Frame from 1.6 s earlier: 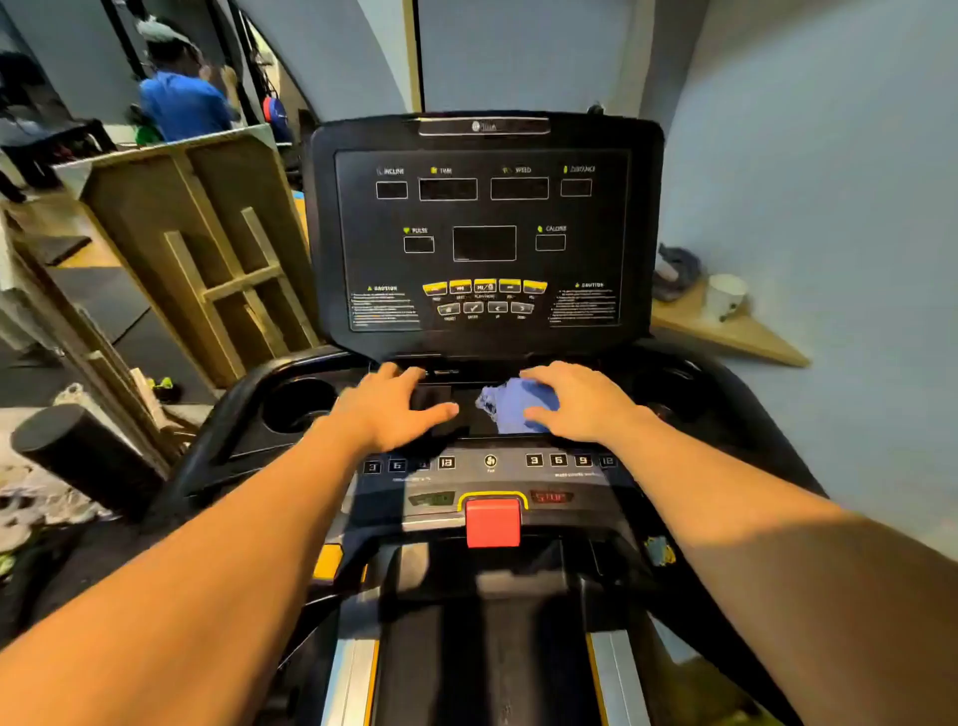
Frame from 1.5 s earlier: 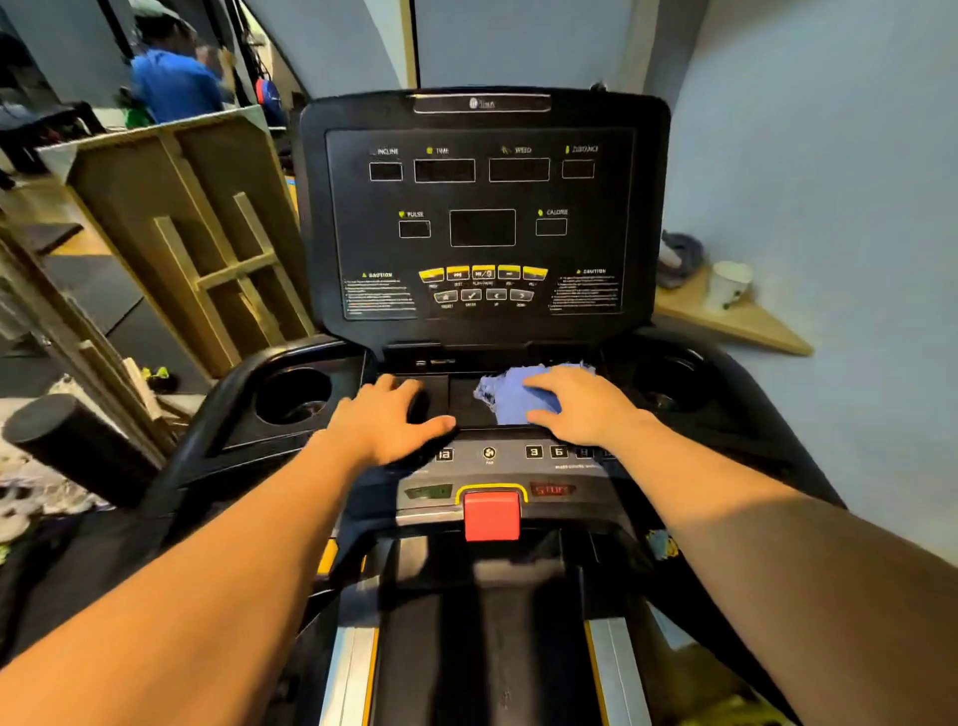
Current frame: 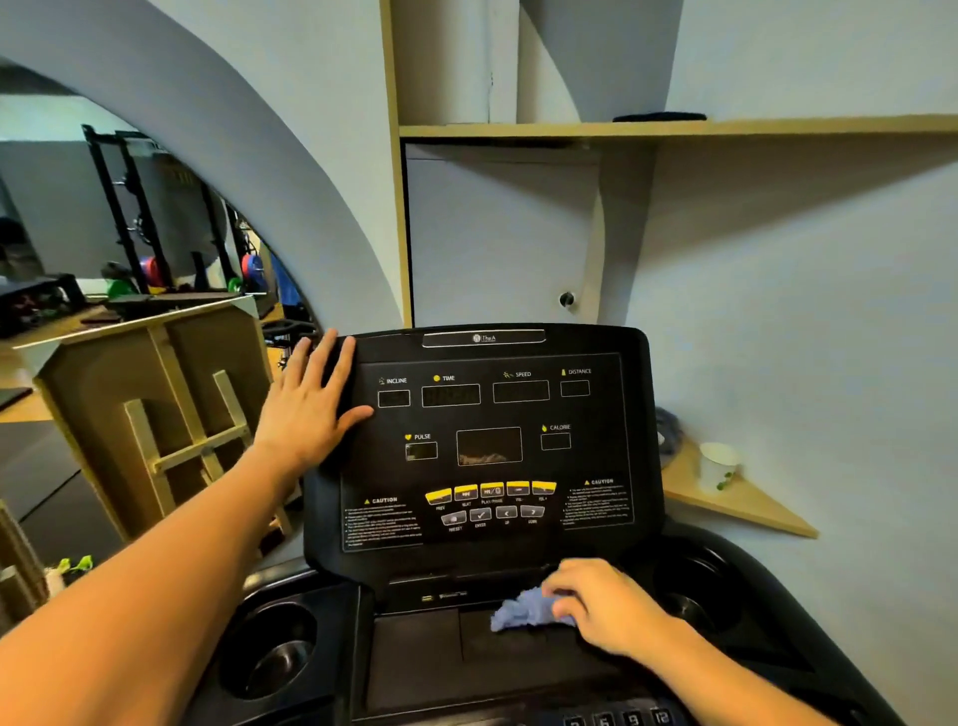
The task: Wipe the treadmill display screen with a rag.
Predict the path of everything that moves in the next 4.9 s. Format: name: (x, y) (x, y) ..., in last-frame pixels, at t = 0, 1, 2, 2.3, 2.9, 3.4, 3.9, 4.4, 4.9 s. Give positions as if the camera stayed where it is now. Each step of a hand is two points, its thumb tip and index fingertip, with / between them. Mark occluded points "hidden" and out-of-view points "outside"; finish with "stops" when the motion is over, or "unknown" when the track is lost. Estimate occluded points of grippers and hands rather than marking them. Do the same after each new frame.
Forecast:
blue cloth rag: (536, 609) (604, 360) (371, 368) (360, 407) (391, 534) (548, 523) (620, 452) (524, 336) (369, 412)
left hand: (370, 408)/(346, 343) (369, 403)/(345, 339) (321, 421)/(309, 354) (304, 428)/(313, 351) (307, 440)/(315, 352) stops
right hand: (553, 598)/(532, 602) (571, 386)/(589, 345) (329, 416)/(343, 360) (317, 471)/(328, 412) (378, 603)/(376, 540) (540, 587)/(534, 526) (596, 491)/(606, 440) (481, 361)/(502, 316) (335, 483)/(344, 425)

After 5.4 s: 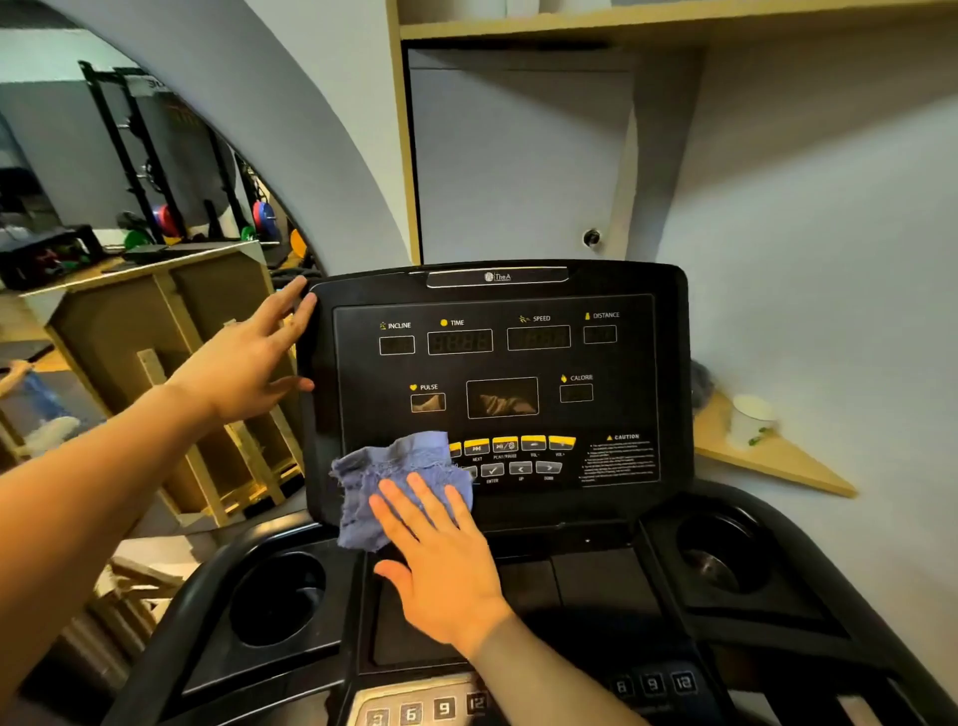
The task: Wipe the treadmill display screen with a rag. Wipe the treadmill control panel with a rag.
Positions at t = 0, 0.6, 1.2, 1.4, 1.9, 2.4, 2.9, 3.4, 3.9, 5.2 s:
blue cloth rag: (400, 486) (639, 465) (639, 278) (578, 269) (346, 321) (339, 462) (351, 484) (361, 467) (642, 463) outside
left hand: (306, 389)/(313, 294) (304, 396)/(313, 306) (309, 396)/(311, 305) (309, 396)/(312, 306) (273, 414)/(282, 327) (267, 452)/(278, 366) (275, 477)/(283, 387) (244, 516)/(252, 414) (339, 606)/(326, 486) outside
right hand: (381, 563)/(385, 497) (614, 532)/(624, 470) (589, 334)/(616, 284) (529, 321)/(560, 272) (302, 402)/(316, 339) (297, 552)/(313, 479) (351, 573)/(332, 513) (409, 453)/(385, 435) (681, 449)/(654, 437) outside/(540, 686)

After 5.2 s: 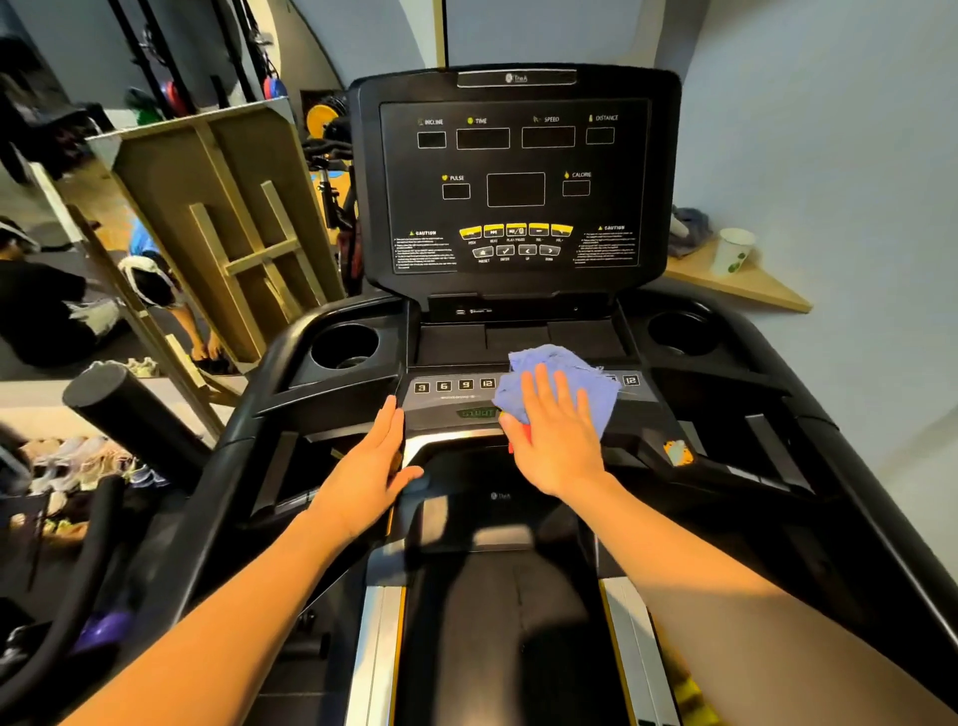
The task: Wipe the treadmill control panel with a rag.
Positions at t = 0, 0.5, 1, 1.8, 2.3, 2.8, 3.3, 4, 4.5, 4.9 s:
blue cloth rag: (557, 388) (423, 401) (407, 434) (606, 364) (669, 422) (631, 407) (472, 403) (637, 381) (543, 376) (431, 388)
left hand: (421, 467)/(401, 399) (399, 488)/(399, 441) (382, 495)/(377, 467) (395, 494)/(403, 448) (393, 495)/(403, 451) (395, 494)/(399, 444) (395, 494)/(393, 452) (395, 494)/(398, 457) (393, 492)/(395, 443) (395, 496)/(401, 450)
right hand: (506, 414)/(531, 369) (377, 443)/(392, 392) (369, 491)/(378, 438) (572, 396)/(587, 354) (650, 470)/(674, 427) (576, 435)/(611, 396) (415, 440)/(446, 396) (607, 408)/(625, 371) (493, 391)/(521, 357) (384, 432)/(402, 381)

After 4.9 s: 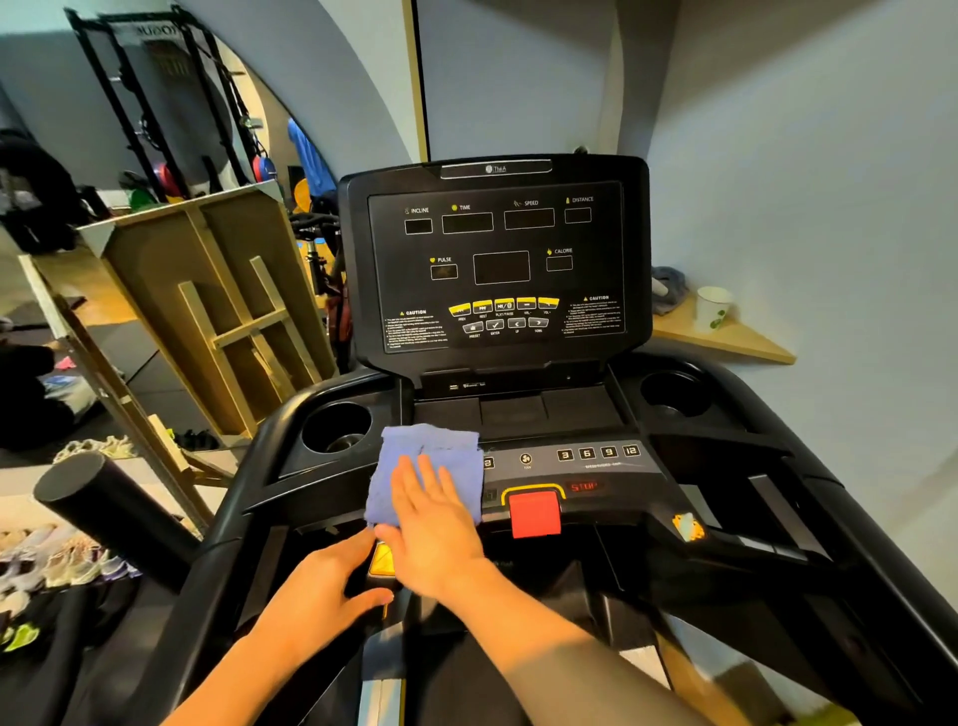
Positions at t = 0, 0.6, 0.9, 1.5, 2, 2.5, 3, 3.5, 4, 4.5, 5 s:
blue cloth rag: (428, 473) (485, 491) (587, 470) (612, 473) (604, 453) (547, 329) (535, 408) stops
left hand: (395, 599)/(400, 546) (401, 602)/(405, 550) (452, 547)/(434, 513) (611, 563)/(619, 545) (579, 489)/(578, 493) (504, 308)/(512, 302) (492, 435)/(495, 439) (513, 416)/(517, 404) (512, 415)/(506, 415) (513, 418)/(507, 404) (518, 405)/(513, 405)
right hand: (381, 525)/(398, 467) (496, 549)/(475, 501) (596, 527)/(573, 483) (662, 541)/(641, 506) (651, 478)/(641, 479) (581, 296)/(560, 297) (565, 425)/(560, 435) (556, 416)/(542, 392) (551, 412)/(539, 386) (554, 409)/(540, 395) (554, 405)/(545, 401)

